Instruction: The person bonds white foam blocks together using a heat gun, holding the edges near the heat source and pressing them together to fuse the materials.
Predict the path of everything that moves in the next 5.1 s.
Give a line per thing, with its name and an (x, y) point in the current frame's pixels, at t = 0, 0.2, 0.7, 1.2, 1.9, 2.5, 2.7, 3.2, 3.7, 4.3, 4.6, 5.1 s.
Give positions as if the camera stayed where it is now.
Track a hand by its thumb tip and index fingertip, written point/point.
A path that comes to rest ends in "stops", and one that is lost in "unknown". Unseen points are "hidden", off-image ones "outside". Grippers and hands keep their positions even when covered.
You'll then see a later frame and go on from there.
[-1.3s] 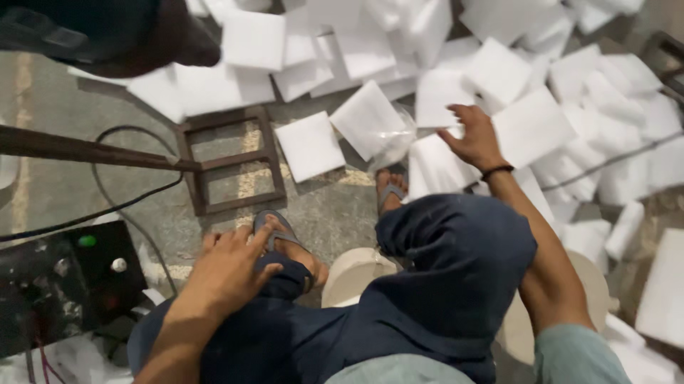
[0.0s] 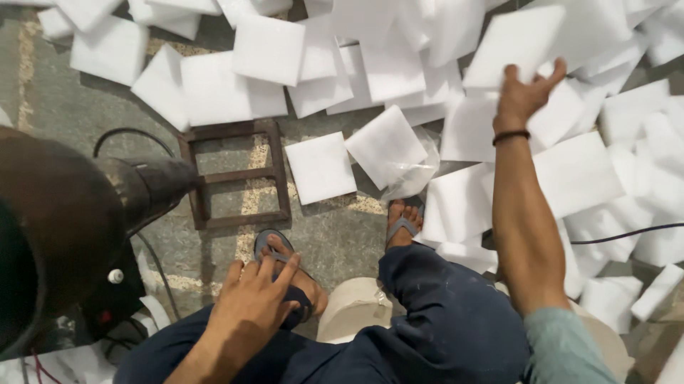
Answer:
stack of white foam sheets: (515, 46) (419, 107) (366, 154) outside outside outside outside outside outside outside outside outside
left hand: (294, 307)/(296, 252) (294, 301)/(297, 245) (303, 285)/(284, 230) (314, 293)/(308, 247) (238, 292)/(184, 226) (238, 302)/(204, 233) (239, 312)/(202, 238) (223, 323)/(188, 235) (227, 325)/(191, 243) (231, 323)/(191, 244) (232, 295)/(200, 232) (233, 297)/(195, 234)
right hand: (505, 70)/(543, 52) (455, 116)/(454, 94) (425, 151)/(404, 121) (346, 291)/(327, 239) (336, 275)/(351, 203) (319, 283)/(337, 200) (315, 281)/(334, 202) (330, 257)/(359, 206) (308, 266)/(309, 207) (314, 268)/(310, 208) (313, 262)/(302, 206) (301, 261)/(298, 202)

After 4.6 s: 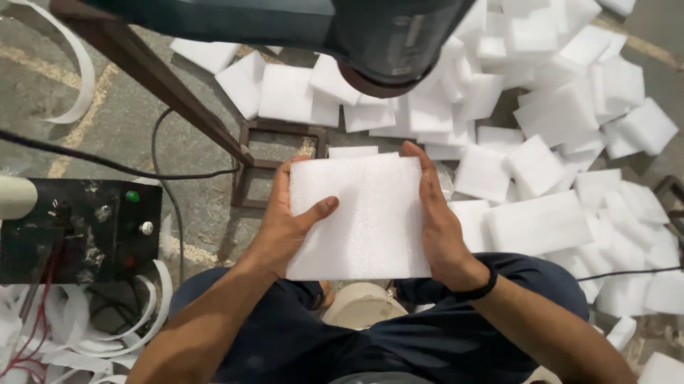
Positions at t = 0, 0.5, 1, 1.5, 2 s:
stack of white foam sheets: (358, 218) (360, 215) (359, 214) (359, 185) (342, 117)
left hand: (338, 204)/(309, 159) (345, 202)/(309, 158) (345, 199)/(308, 156) (339, 176)/(300, 137) (320, 92)/(293, 64)
right hand: (427, 174)/(405, 149) (424, 167)/(403, 146) (430, 167)/(411, 142) (428, 122)/(395, 111) (410, 29)/(377, 21)

